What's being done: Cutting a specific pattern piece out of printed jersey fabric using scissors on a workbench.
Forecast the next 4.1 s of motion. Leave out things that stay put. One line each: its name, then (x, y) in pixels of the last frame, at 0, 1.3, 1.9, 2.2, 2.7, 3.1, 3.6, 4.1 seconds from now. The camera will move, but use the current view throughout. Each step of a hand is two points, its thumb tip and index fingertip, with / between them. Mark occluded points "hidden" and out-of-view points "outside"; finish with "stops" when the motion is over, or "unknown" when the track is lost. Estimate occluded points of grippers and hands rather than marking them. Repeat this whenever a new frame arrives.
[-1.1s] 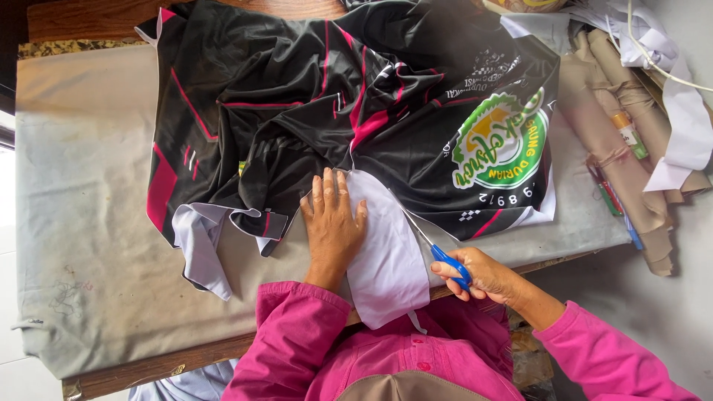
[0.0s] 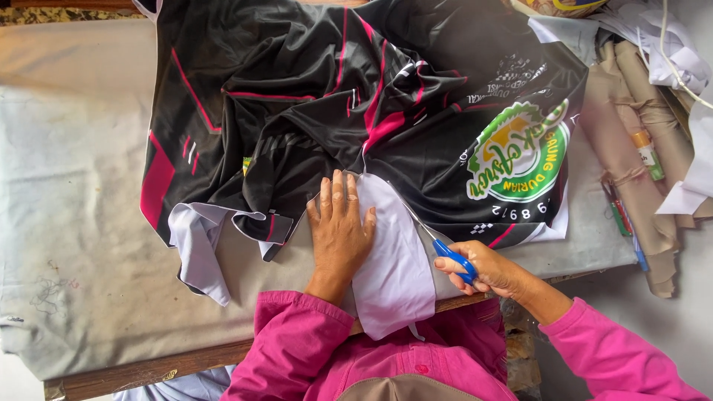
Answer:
blue-handled scissors: (442, 248) (446, 232) (444, 219) (442, 210) (442, 194) (442, 182) (442, 176) (527, 207)
left hand: (371, 209)/(350, 177) (383, 213)/(351, 175) (383, 213)/(348, 175) (382, 212)/(348, 175) (383, 214)/(346, 176) (382, 211)/(343, 174) (381, 212)/(341, 173) (387, 239)/(389, 234)
right hand: (434, 263)/(447, 272) (438, 251)/(457, 255) (438, 241)/(460, 241) (436, 234)/(460, 232) (445, 223)/(468, 214) (448, 209)/(475, 192) (452, 200)/(480, 178) (519, 239)/(527, 244)

